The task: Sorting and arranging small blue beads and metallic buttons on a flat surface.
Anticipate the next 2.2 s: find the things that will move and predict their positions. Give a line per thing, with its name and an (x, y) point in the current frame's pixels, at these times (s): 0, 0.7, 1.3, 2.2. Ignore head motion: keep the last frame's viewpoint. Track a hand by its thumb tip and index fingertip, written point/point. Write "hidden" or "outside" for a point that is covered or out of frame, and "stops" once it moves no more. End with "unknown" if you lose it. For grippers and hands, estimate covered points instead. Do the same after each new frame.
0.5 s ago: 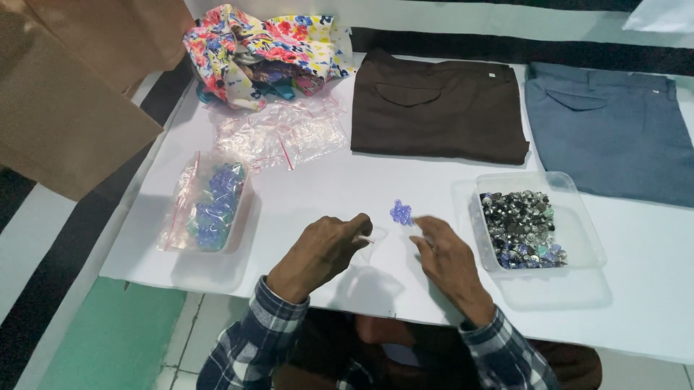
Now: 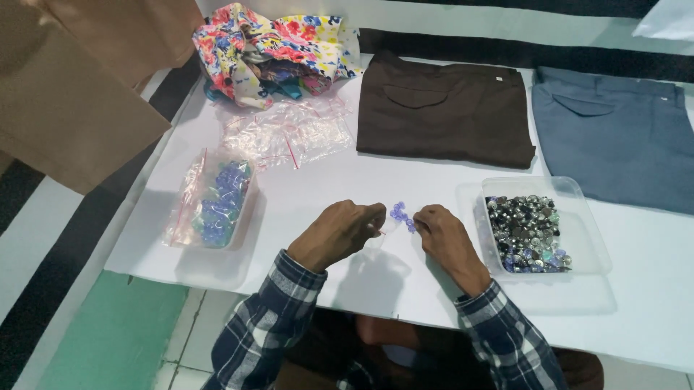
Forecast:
small blue bead: (412, 224) (391, 221) (365, 240) (369, 242)
left hand: (372, 233)/(381, 225) (383, 235)/(385, 226) (362, 227)/(367, 218) (372, 229)/(363, 220)
right hand: (417, 225)/(413, 218) (396, 230)/(393, 215) (410, 227)/(405, 213) (405, 225)/(401, 215)

